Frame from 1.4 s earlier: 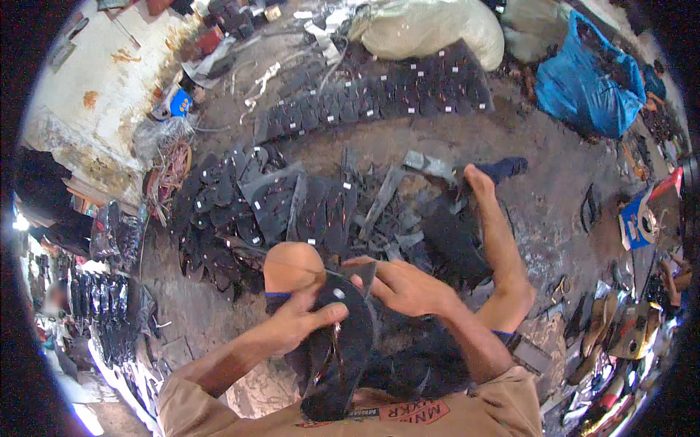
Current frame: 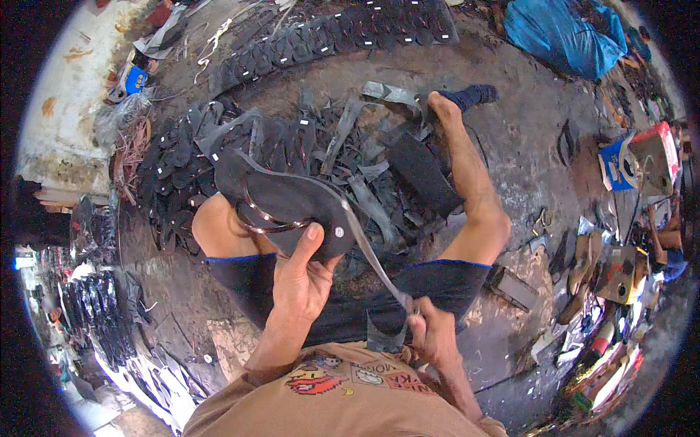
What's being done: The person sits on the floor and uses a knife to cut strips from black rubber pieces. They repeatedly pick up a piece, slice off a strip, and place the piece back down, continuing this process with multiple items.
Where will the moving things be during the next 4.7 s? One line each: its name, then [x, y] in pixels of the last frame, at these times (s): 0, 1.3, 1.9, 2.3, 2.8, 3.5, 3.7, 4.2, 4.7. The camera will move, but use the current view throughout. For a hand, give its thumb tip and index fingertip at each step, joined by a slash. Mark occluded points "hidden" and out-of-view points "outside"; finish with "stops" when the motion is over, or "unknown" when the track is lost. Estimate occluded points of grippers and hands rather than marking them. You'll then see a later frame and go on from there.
long knife: [377, 265] [584, 219] [416, 195] [333, 236] [303, 191] [355, 118] [340, 245] [309, 222] [426, 158]
black flip-flop with round sticker: [423, 175] [415, 161] [293, 202] [274, 196] [283, 184] [317, 272] [277, 310] [297, 289] [253, 102]
left hand: [311, 230]/[305, 212] [445, 178]/[408, 181] [337, 214]/[329, 196] [298, 221]/[286, 196] [305, 227]/[295, 203] [321, 212]/[317, 194] [277, 230]/[285, 220] [304, 249]/[298, 234] [283, 193]/[285, 179]
right hand: [408, 315]/[412, 311] [551, 251]/[532, 244] [412, 239]/[398, 242] [383, 301]/[385, 295] [348, 247]/[358, 240] [358, 213]/[360, 194] [390, 304]/[388, 291] [372, 270]/[370, 257] [422, 182]/[405, 185]

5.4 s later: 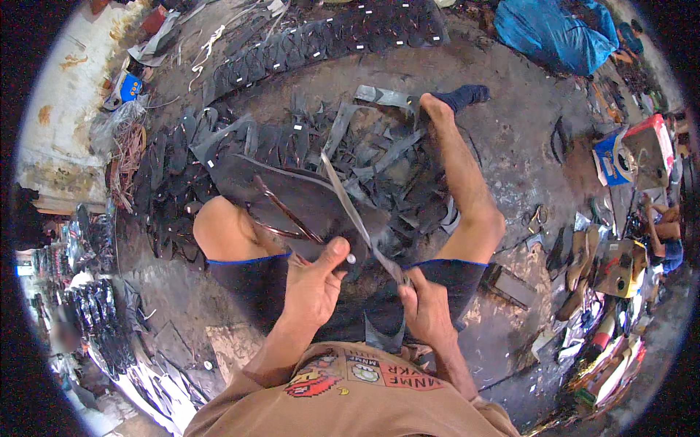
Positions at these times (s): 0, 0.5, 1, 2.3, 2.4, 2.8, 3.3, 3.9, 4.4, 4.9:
long knife: [363, 232] [295, 196] [325, 239] [338, 266] [350, 295] [295, 221] [467, 127] [375, 262] [416, 187] [414, 158]
black flip-flop with round sticker: [297, 208] [286, 217] [291, 230] [302, 300] [300, 302] [298, 293] [297, 101] [288, 204] [293, 227] [249, 201]
left hand: [333, 243]/[325, 226] [322, 268]/[316, 247] [313, 268]/[314, 261] [267, 219]/[291, 219] [272, 228]/[294, 228] [292, 236]/[297, 227] [253, 179]/[241, 150] [307, 216]/[315, 201] [325, 286]/[314, 244] [290, 243]/[303, 179]
right hand: [398, 290]/[405, 282] [353, 264]/[356, 240] [375, 290]/[376, 277] [390, 313]/[387, 306] [390, 340]/[393, 332] [362, 254]/[363, 236] [451, 169]/[432, 168] [401, 316]/[402, 306] [397, 231]/[389, 233] [350, 286]/[360, 246]

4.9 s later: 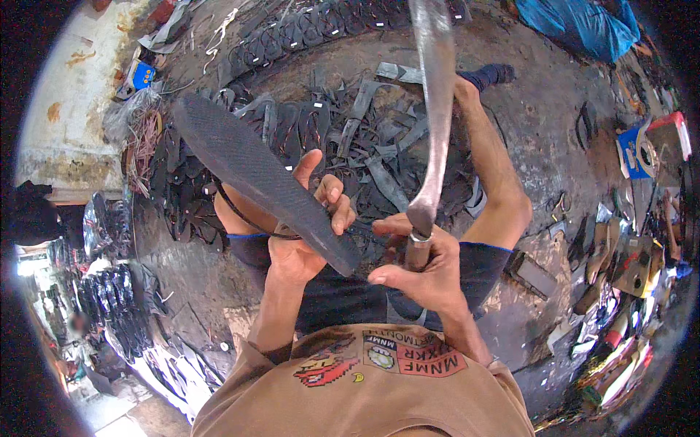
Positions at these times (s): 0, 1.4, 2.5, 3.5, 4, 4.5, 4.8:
long knife: [436, 137] [461, 112] [436, 155] hidden hidden [489, 64] [373, 112]
black flip-flop with rectangular sticker: [287, 129] [305, 102] [339, 177] [343, 173] [338, 177] [394, 215] [333, 265]
black flip-flop with rectangular sticker: [314, 129] [339, 99] [370, 161] [380, 160] [403, 175] [407, 166] [412, 156]
left hand: [306, 223]/[321, 157] [294, 118]/[288, 108] [352, 179]/[356, 184] [351, 181]/[358, 194] [327, 212]/[338, 227] [337, 268]/[339, 204] [335, 223]/[329, 193]
right hand: [368, 269]/[380, 228] [432, 143]/[427, 146] [425, 185]/[422, 185] [379, 202]/[385, 201] [352, 146]/[360, 149] [404, 150]/[409, 141] [390, 222]/[390, 206]

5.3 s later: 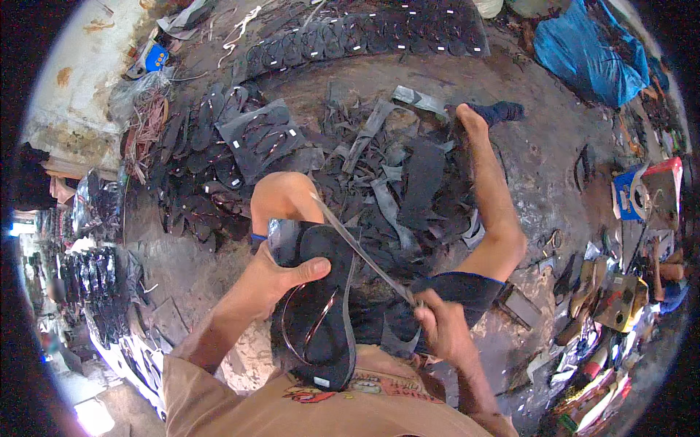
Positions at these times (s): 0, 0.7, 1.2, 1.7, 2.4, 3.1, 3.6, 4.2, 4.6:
long knife: [366, 257] [545, 129] [402, 259] [374, 231] [327, 134] [417, 199] [373, 300] [333, 175] [452, 283]
black flip-flop with rectangular sticker: [319, 306] [337, 196] [328, 168] [316, 193] [316, 221] [323, 223] [332, 311] [342, 300] [305, 196]
left hand: [331, 262]/[328, 242] [408, 252]/[391, 204] [350, 163]/[356, 162] [357, 203]/[336, 190] [345, 240]/[332, 220] [292, 187]/[298, 177] [318, 250]/[324, 249] [334, 234]/[334, 225] [340, 224]/[335, 201]
right hand: [414, 313]/[417, 306] [442, 179]/[444, 179] [417, 316]/[419, 313] [396, 298]/[404, 294] [366, 198]/[370, 176] [382, 287]/[397, 254] [409, 352]/[415, 345] [363, 205]/[362, 203] [454, 287]/[442, 274]

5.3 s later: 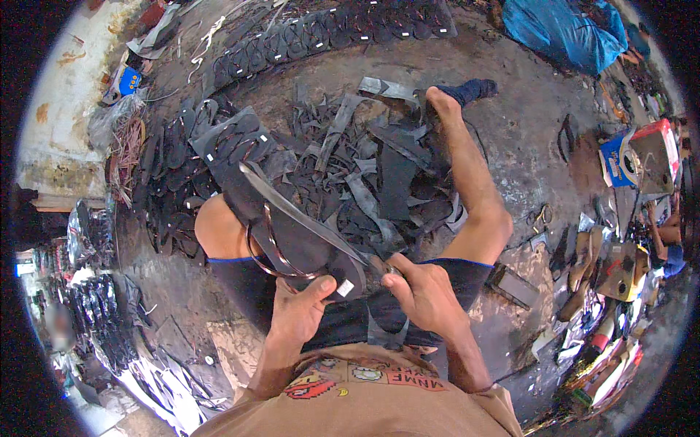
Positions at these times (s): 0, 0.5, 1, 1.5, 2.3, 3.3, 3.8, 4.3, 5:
long knife: [323, 232] [505, 246] [521, 246] [445, 206] [295, 198] [348, 299] [266, 230] [459, 150] [344, 206]
black flip-flop with rectangular sticker: [293, 235] [240, 184] [199, 141] stops
black flip-flop with rectangular sticker: [395, 182] [395, 182] [387, 168] [319, 195] [289, 198] [296, 321] [291, 305] [252, 188] [306, 225]
left hand: [330, 280]/[320, 249] [301, 165]/[304, 145] [417, 198]/[399, 183] [340, 224]/[328, 199] [296, 229]/[299, 216] [285, 263]/[292, 252] [295, 260]/[293, 246] [285, 214]/[280, 187] [357, 270]/[347, 242]
right hand: [384, 278]/[392, 273] [514, 241]/[502, 238] [527, 250]/[514, 246] [440, 262]/[422, 255] [346, 243]/[361, 240] [399, 354]/[403, 345] [337, 244]/[335, 225] [444, 223]/[432, 216] [401, 272]/[407, 264]

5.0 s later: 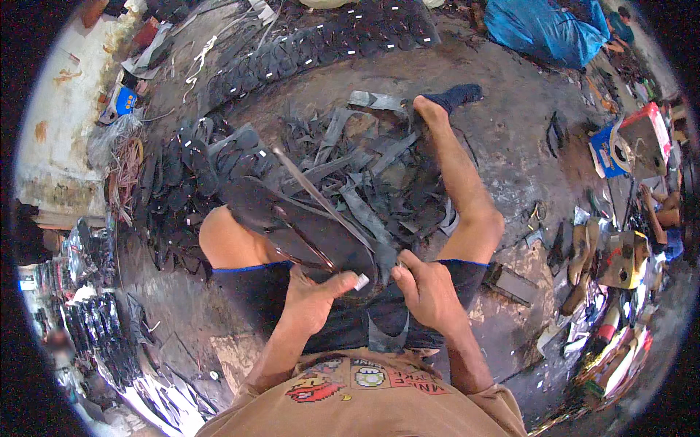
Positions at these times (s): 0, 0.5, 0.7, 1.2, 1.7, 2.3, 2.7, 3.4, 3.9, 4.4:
long knife: [337, 214] [305, 235] [317, 257] [328, 114] [334, 261] [283, 233] [296, 195] [367, 264] [359, 258] [554, 182]
black flip-flop with rectangular sticker: [301, 233] [291, 246] [286, 250] [301, 240] [301, 313] [294, 300] [295, 287] [273, 206] [292, 234] [187, 143]
left hand: [351, 274]/[341, 248] [310, 271]/[302, 259] [303, 277]/[306, 270] [324, 288]/[304, 265] [278, 240]/[296, 234] [300, 251]/[298, 239] [273, 243]/[290, 222] [289, 216]/[293, 202] [337, 284]/[326, 255] [212, 157]/[210, 149]
right hand: [394, 275]/[401, 268] [356, 289]/[360, 282] [364, 300]/[370, 295] [332, 169]/[331, 179] [387, 317]/[384, 305] [353, 257]/[354, 238] [348, 227]/[326, 196] [392, 297]/[394, 289] [380, 251]/[377, 250] [533, 213]/[514, 214]

